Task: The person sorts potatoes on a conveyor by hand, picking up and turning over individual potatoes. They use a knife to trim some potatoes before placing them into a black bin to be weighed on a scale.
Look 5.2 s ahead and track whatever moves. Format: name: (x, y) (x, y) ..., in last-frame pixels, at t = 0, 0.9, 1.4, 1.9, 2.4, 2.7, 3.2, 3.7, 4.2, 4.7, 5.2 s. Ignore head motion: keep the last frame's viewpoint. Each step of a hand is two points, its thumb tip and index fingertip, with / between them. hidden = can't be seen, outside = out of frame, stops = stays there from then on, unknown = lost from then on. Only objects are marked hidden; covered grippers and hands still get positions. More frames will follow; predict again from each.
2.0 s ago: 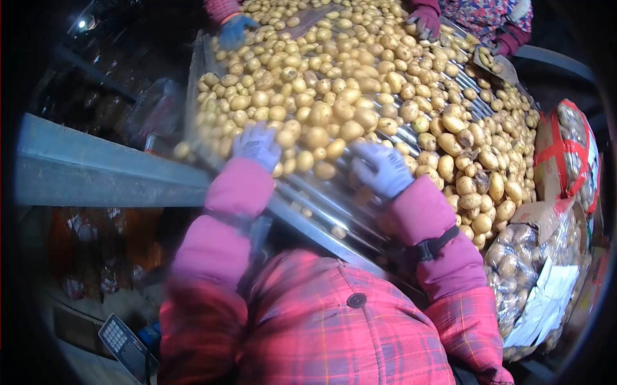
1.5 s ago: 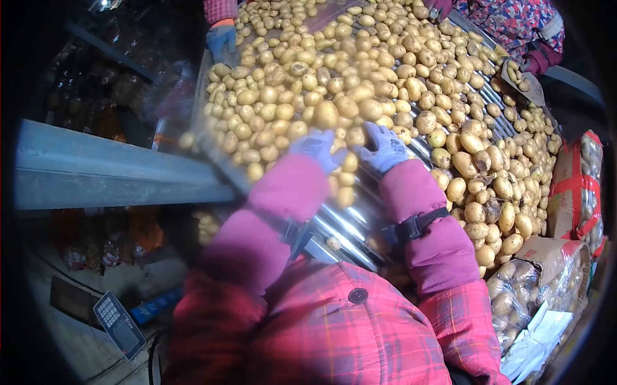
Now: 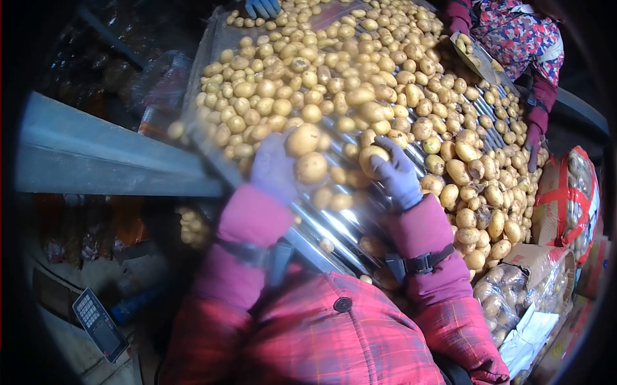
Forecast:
bunch of three large yellow potatoes: (307, 152) (300, 152) (288, 147) (282, 144) (294, 145) (299, 164) (182, 266) hidden hidden hidden hidden
handful of oval yellow potatoes: hidden hidden hidden hidden hidden hidden hidden hidden (356, 146) (336, 156) (326, 165)
left hand: (271, 136)/(303, 126) (307, 166)/(309, 136) (281, 144)/(291, 128) (264, 138)/(287, 121) (252, 140)/(285, 126) (252, 158)/(280, 140) (162, 266)/(174, 248) (130, 233)/(141, 220) (258, 173)/(280, 168) (330, 165)/(327, 144) (321, 184)/(317, 145)
right hand: (375, 155)/(372, 140) (358, 118)/(368, 97) (414, 115)/(422, 104) (333, 106)/(320, 91) (356, 175)/(365, 148) (341, 164)/(341, 132) (348, 159)/(352, 132) (341, 158)/(345, 134) (351, 149)/(354, 138) (357, 145)/(331, 145) (334, 175)/(329, 142)

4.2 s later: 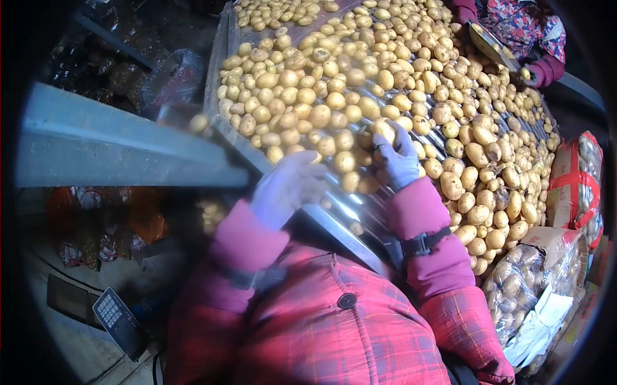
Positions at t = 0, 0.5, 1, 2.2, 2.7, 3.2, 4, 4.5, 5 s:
handful of oval yellow potatoes: (383, 131) (366, 140) (358, 148) (268, 161) (294, 170) (290, 187) (318, 215) (328, 175) (331, 175)
left hand: (292, 158)/(311, 154) (361, 149)/(356, 129) (353, 167)/(347, 130) (255, 142)/(287, 143) (269, 150)/(299, 147) (269, 161)/(300, 160) (305, 191)/(333, 187) (303, 156)/(339, 157) (308, 148)/(338, 144)
right hand: (379, 133)/(379, 123) (385, 129)/(359, 130) (369, 156)/(360, 127) (318, 111)/(323, 101) (407, 184)/(418, 158) (408, 183)/(413, 169) (378, 170)/(395, 143) (422, 175)/(424, 154) (396, 170)/(399, 167)

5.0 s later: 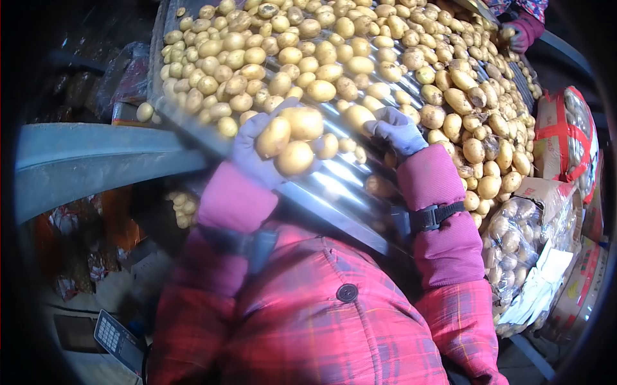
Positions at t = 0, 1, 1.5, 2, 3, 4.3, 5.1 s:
handful of oval yellow potatoes: (290, 138) (204, 197) (162, 217) hidden hidden hidden hidden
left hand: (256, 110)/(294, 100) (172, 181)/(217, 164) (150, 220)/(157, 212) (214, 186)/(217, 175) (306, 64)/(310, 29) (275, 128)/(273, 92) (298, 125)/(287, 105)
right hand: (367, 123)/(371, 120) (273, 170)/(260, 143) (252, 171)/(230, 149) (259, 176)/(243, 146) (319, 25)/outside (363, 83)/(357, 57) (487, 87)/(493, 80)

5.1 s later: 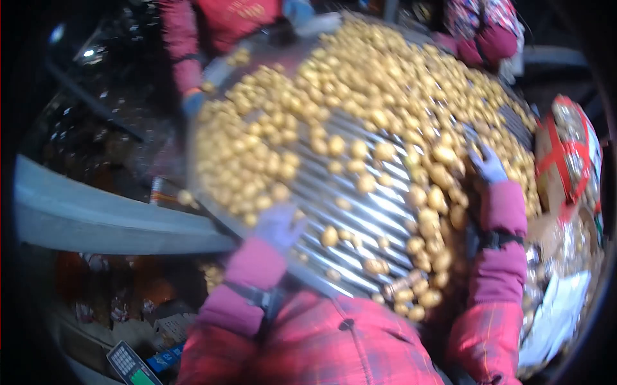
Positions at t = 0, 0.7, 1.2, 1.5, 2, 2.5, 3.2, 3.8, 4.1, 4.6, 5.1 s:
right hand: (468, 151)/(475, 140) (471, 147)/(471, 149) (471, 149)/(471, 151) (472, 152)/(471, 154) (472, 152)/(472, 155) (472, 148)/(472, 155) (469, 150)/(467, 152) (461, 152)/(461, 149) (461, 155)/(461, 150) (443, 155)/(448, 148) (397, 167)/(404, 157)

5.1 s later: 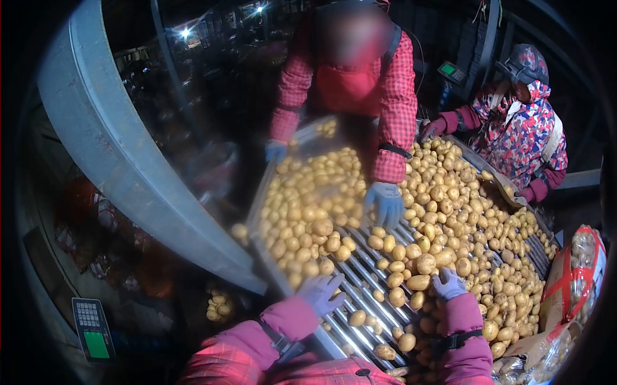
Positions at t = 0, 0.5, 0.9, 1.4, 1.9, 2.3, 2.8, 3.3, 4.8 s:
knife with a wooden handle: (397, 372) (397, 372) (397, 372) (397, 372) (397, 372) (397, 372) (397, 372) hidden (476, 335)
left hand: (343, 300)/(343, 280) (342, 297)/(339, 276) (341, 296)/(343, 273) (344, 296)/(346, 275) (343, 297)/(345, 275) (347, 295)/(346, 273) (345, 294)/(349, 273) (341, 291)/(344, 272) (355, 319)/(369, 312)
right hand: (432, 277)/(439, 270) (417, 279)/(421, 268) (384, 307)/(395, 289) (447, 347)/(457, 341) (395, 338)/(425, 324) (362, 313)/(388, 296) (455, 329)/(469, 320) (413, 315)/(420, 310) (505, 326)/(508, 317)

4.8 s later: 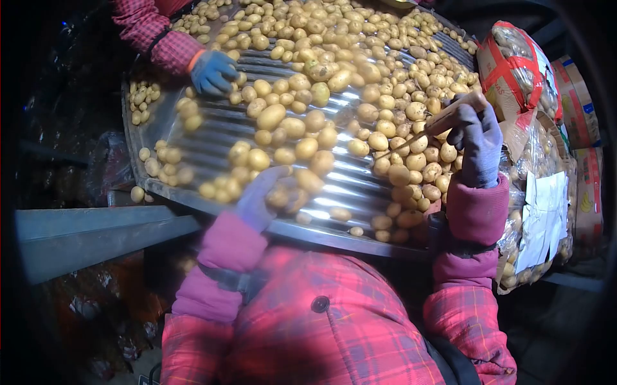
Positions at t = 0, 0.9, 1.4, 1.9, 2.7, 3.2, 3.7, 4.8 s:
knife with a wooden handle: (431, 129) (362, 90) (368, 96) (356, 96) (157, 326) hidden outside (167, 339)
dark rotten potato: (346, 118) (346, 118) (337, 119) (312, 114) (189, 311) hidden hidden hidden
blemished yellow potato: (281, 195) (277, 190) (276, 191) (263, 182) (229, 323) (229, 335) (182, 369) (173, 333)
left hand: (278, 185)/(288, 168) (280, 179)/(287, 166) (287, 194)/(286, 166) (232, 162)/(264, 158) (211, 327)/(218, 312) (216, 342)/(222, 327) (141, 354)/(138, 344) (172, 344)/(168, 328)
right hand: (463, 106)/(459, 96) (365, 113)/(365, 91) (400, 90)/(395, 84) (402, 86)/(382, 78) (158, 271)/(150, 269) unknown

